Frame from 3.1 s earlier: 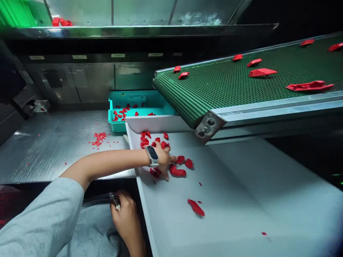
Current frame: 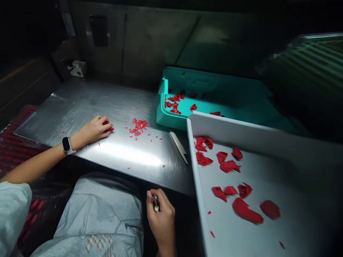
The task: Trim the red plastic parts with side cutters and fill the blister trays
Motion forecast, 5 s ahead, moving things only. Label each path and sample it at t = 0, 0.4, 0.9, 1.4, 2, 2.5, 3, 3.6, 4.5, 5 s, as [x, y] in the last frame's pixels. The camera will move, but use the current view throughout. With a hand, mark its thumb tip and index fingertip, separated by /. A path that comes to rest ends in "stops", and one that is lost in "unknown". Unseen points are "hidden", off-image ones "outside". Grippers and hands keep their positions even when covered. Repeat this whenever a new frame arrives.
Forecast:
side cutters: [155, 203] [154, 204] [115, 160] [111, 162] [114, 166] [114, 166] [114, 167] [123, 168] [122, 163] [135, 162]
handful of red plastic parts: [109, 129] [105, 125] [102, 123] stops
red plastic part: hidden hidden [104, 151] [105, 154] [110, 159] [111, 158] [111, 157] [76, 130] stops
red plastic part: hidden hidden hidden hidden hidden hidden hidden hidden [114, 146] [117, 162]
left hand: [109, 131]/[110, 129] [109, 129]/[112, 124] [110, 159]/[108, 151] [110, 162]/[108, 155] [113, 167]/[110, 161] [110, 162]/[113, 159] [111, 159]/[111, 158] [80, 130]/[80, 127] [116, 146]/[113, 145] [117, 167]/[118, 160]
right hand: [149, 191]/[146, 198] [143, 191]/[141, 198] [116, 155]/[113, 172] [113, 160]/[110, 180] [115, 163]/[113, 184] [118, 163]/[113, 185] [117, 160]/[109, 183] [127, 155]/[116, 177] [123, 157]/[115, 165] [116, 161]/[118, 161]

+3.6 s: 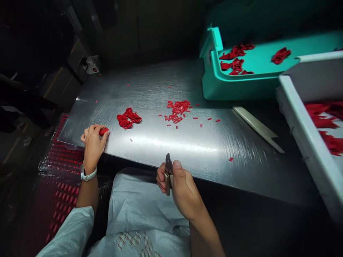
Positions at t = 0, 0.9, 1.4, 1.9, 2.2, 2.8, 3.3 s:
side cutters: [168, 171] [164, 164] [186, 164] [161, 177] [163, 179] [165, 181] [165, 181]
red plastic part: hidden [150, 145] [159, 164] [150, 163] [151, 164] [155, 168] [156, 172]
left hand: [107, 131]/[106, 128] [152, 145]/[147, 143] [160, 171]/[159, 162] [152, 169]/[151, 157] [154, 172]/[154, 159] [157, 175]/[157, 162] [158, 179]/[163, 168]
right hand: [171, 155]/[160, 181] [164, 156]/[155, 165] [157, 164]/[160, 162] [163, 169]/[154, 194] [164, 172]/[156, 195] [167, 176]/[159, 200] [167, 176]/[163, 203]

